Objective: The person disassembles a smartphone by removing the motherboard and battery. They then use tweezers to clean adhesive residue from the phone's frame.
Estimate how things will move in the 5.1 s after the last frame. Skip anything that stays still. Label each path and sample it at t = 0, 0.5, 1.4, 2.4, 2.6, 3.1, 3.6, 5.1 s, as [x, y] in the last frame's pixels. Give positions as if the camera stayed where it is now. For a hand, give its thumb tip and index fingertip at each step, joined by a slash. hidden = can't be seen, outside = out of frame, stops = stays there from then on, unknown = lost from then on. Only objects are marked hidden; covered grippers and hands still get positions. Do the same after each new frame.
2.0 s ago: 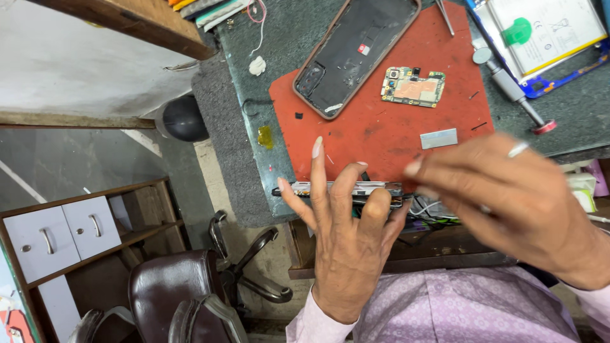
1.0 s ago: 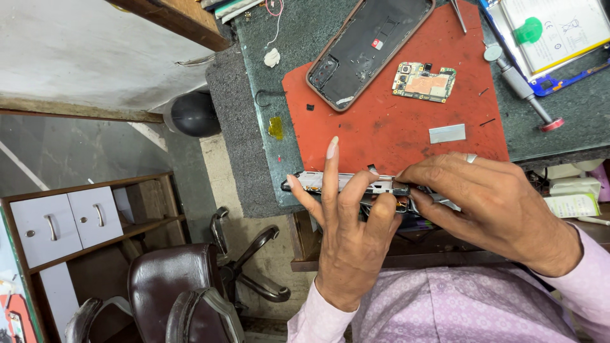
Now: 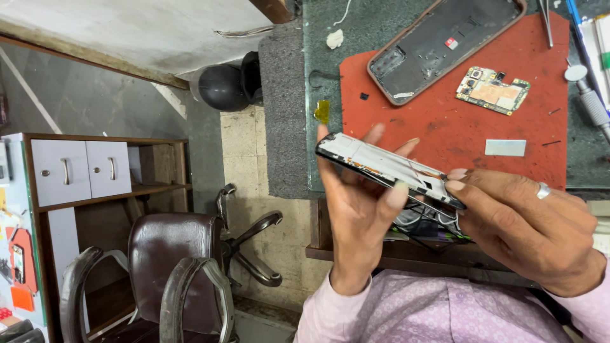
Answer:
phone frame with grey plate and black rim: [391, 166] [409, 154] [430, 116] [439, 135] [440, 126] [453, 113] [473, 104] [468, 111]
phone display panel with orange flex cable: [383, 179] [388, 169] [388, 155] [393, 152] [391, 154] [396, 157] [419, 161] [432, 169]
left hand: [401, 194]/[325, 133] [404, 175]/[332, 107] [421, 180]/[341, 121] [405, 173]/[339, 120] [401, 171]/[350, 119] [390, 168]/[377, 131] [404, 172]/[403, 140] [417, 188]/[410, 159]
right hand: [462, 201]/[459, 182] [460, 183]/[463, 167] [485, 161]/[500, 128] [473, 173]/[488, 144] [479, 169]/[497, 144] [500, 161]/[516, 129] [530, 137]/[543, 97] [537, 124]/[530, 93]

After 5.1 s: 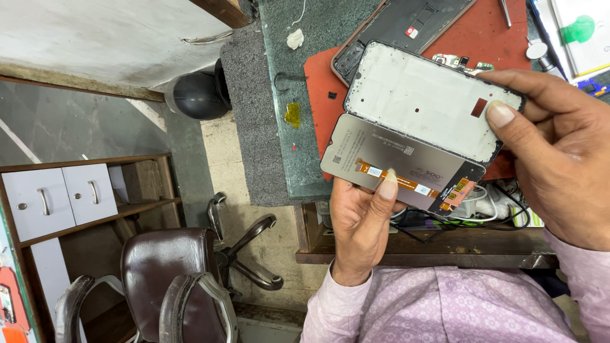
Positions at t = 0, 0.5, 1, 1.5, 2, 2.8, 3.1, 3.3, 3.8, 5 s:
phone frame with grey plate and black rim: [429, 103] [428, 106] [428, 111] [444, 112] [471, 83] [477, 85] [469, 89] [466, 89] [459, 100] [409, 156]
phone display panel with orange flex cable: [401, 164] [404, 166] [405, 168] [406, 168] [401, 172] [258, 20] [281, 2] outside [301, 10] [301, 10]
left hand: [387, 185]/[379, 156] [388, 185]/[380, 154] [389, 186]/[380, 159] [384, 179]/[381, 155] [379, 176]/[379, 151] [222, 13]/outside outside outside [253, 26]/outside [343, 154]/[343, 140]
right hand: [494, 111]/[486, 80] [498, 113]/[484, 87] [495, 118]/[482, 90] [473, 134]/[473, 112] [503, 109]/[513, 94] [521, 108]/[514, 107] [512, 111]/[509, 107] [506, 109]/[505, 105] [492, 116]/[492, 99] [478, 149]/[476, 115]

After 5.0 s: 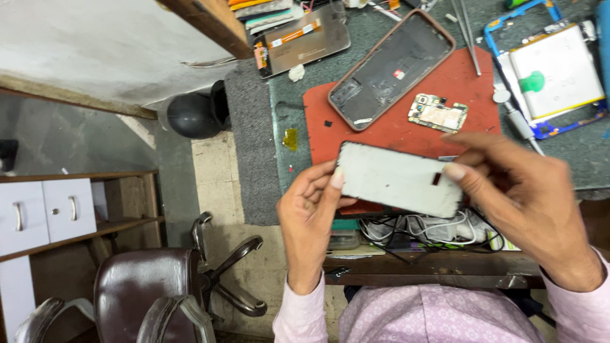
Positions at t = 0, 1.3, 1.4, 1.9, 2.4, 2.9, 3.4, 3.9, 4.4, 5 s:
phone frame with grey plate and black rim: [400, 179] [404, 164] [404, 164] [403, 167] [395, 164] [391, 164] [391, 165] [391, 167] stops
metal tweezers: [466, 32] [460, 219] [484, 223] [505, 197] [398, 208] [388, 210] [391, 214] stops
left hand: [339, 176]/[338, 163] [424, 236]/[425, 212] [429, 237]/[430, 218] [394, 206]/[363, 145] [383, 222]/[331, 150] [378, 217]/[320, 146] [376, 222]/[318, 144] stops
right hand: [458, 175]/[456, 145] [511, 219]/[513, 206] [480, 232]/[474, 213] [465, 179]/[472, 170] [374, 196]/[377, 187] [364, 200]/[364, 189] [366, 205]/[366, 196] [368, 210]/[367, 199] stops

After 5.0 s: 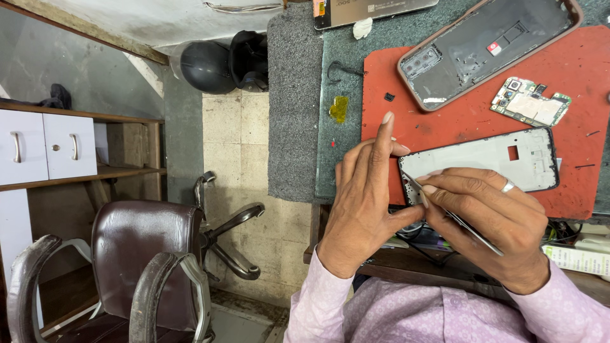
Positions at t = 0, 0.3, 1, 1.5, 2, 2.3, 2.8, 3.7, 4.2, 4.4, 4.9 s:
metal tweezers: [453, 213] [451, 213] [448, 207] [452, 213] [447, 206] [451, 211] [450, 210] [453, 203] [487, 201] [525, 197] [456, 202]
left hand: [422, 214]/[384, 116] [423, 215]/[384, 117] [425, 215]/[384, 118] [422, 214]/[383, 116] [426, 213]/[384, 118] [423, 213]/[382, 115] [423, 215]/[383, 115] [430, 212]/[384, 114] [441, 216]/[385, 116] [441, 217]/[384, 117] [432, 210]/[391, 116]
right hand: [422, 203]/[428, 190] [423, 199]/[428, 189] [425, 193]/[430, 183] [424, 199]/[431, 189] [424, 191]/[426, 181] [424, 196]/[430, 188] [424, 196]/[429, 185] [432, 186]/[439, 177] [465, 176]/[476, 174] [498, 166]/[512, 171] [438, 187]/[449, 178]

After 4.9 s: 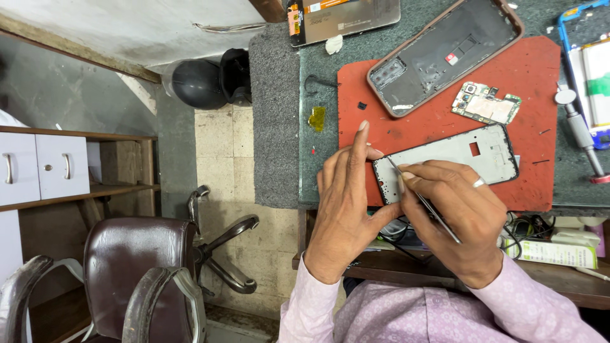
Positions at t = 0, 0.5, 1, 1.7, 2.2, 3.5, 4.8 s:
phone frame with grey plate and black rim: [445, 155] [440, 157] [458, 162] [468, 159] [471, 158] [466, 160] [463, 161]
metal tweezers: [424, 201] [463, 202] [528, 178] [513, 177] stops
left hand: [407, 211]/[361, 124] [417, 213]/[364, 125] [426, 185]/[413, 137] [431, 155]/[435, 148] [434, 154]/[438, 149] [468, 133]/[450, 132] [421, 147]/[403, 143]
right hand: [408, 188]/[416, 179] [439, 176]/[449, 174] [500, 172]/[503, 150] [488, 177]/[491, 163] [487, 180]/[494, 163] [488, 179]/[489, 163] [493, 177]/[489, 164]

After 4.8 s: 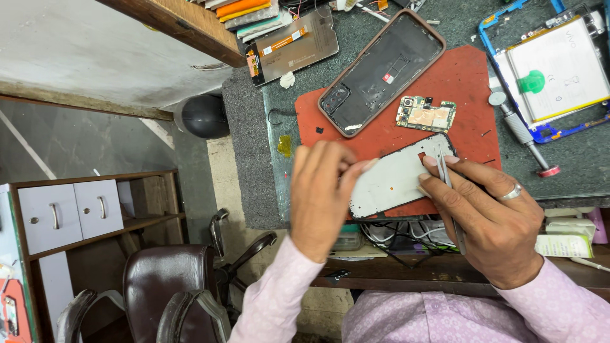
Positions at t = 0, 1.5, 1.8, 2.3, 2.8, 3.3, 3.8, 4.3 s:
metal tweezers: [448, 188] [412, 187] [404, 183] [405, 180] [403, 179] [404, 179] [433, 230] [424, 228]
left hand: [368, 164]/[349, 163] [327, 184]/[326, 182] [323, 182]/[321, 180] [309, 177]/[300, 174] [339, 187]/[329, 189] [320, 189]/[312, 195] [354, 221]/[322, 175] [327, 214]/[327, 218]
right hand: [434, 186]/[425, 175] [422, 196]/[396, 184] [418, 204]/[393, 185] [427, 208]/[391, 184] [427, 212]/[391, 184] [421, 205]/[392, 183] [401, 206]/[390, 184] [400, 227]/[391, 212]

